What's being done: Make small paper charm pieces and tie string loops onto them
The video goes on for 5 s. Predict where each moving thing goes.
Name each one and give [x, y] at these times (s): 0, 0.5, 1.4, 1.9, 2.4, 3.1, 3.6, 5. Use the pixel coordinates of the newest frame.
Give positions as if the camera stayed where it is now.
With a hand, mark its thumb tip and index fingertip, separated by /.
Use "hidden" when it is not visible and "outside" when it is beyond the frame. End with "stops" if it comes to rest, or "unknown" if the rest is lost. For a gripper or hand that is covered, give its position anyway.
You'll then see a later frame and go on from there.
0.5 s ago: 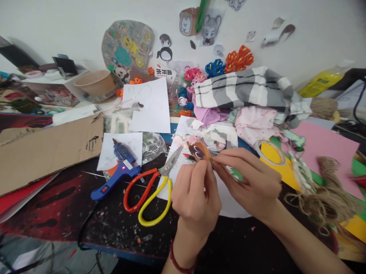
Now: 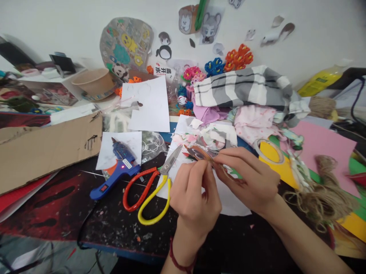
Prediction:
brown cartoon paper charm: [198, 154] [200, 154] [203, 159] [204, 161] [205, 157] [201, 159] stops
left hand: [207, 168]/[212, 166] [206, 170]/[213, 167] [211, 176]/[219, 173] [210, 179]/[217, 175] [210, 178]/[217, 176] [211, 177]/[218, 173] [212, 177]/[218, 172] [207, 179]/[216, 180]
right hand: [217, 165]/[213, 162] [219, 167]/[211, 169] [225, 170]/[221, 170] [222, 173]/[218, 176] [225, 166]/[224, 166] [221, 167]/[222, 167] [220, 167]/[220, 166] [219, 175]/[212, 175]

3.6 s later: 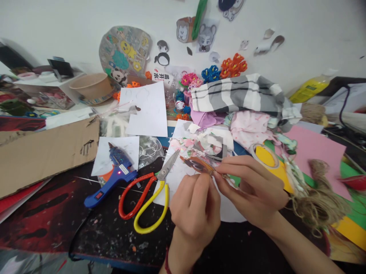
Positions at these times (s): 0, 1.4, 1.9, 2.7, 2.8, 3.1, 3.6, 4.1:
left hand: [208, 183]/[214, 178] [204, 186]/[212, 187] [205, 181]/[212, 184] [203, 180]/[210, 182] [204, 180]/[210, 181] [205, 181]/[211, 182] [205, 178]/[211, 181] [203, 178]/[212, 182]
right hand: [217, 173]/[217, 173] [216, 181]/[209, 182] [212, 174]/[209, 175] [214, 174]/[208, 175] [213, 173]/[209, 174] [213, 171]/[212, 169] [212, 172]/[211, 171] [214, 174]/[209, 173]

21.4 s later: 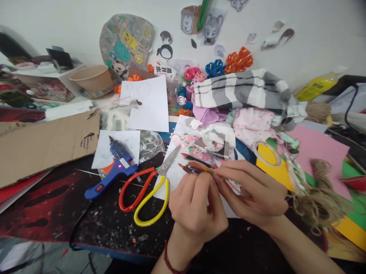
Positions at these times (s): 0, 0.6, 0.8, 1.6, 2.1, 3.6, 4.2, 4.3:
brown cartoon paper charm: [196, 167] [197, 167] [196, 168] [207, 170] hidden hidden hidden hidden
left hand: [208, 182]/[215, 180] [208, 183]/[215, 179] [208, 183]/[215, 180] [148, 139]/[148, 144] [166, 122]/[173, 127] unknown
right hand: [220, 175]/[215, 176] [220, 174]/[216, 175] [220, 175]/[215, 176] [236, 166]/[231, 168] unknown

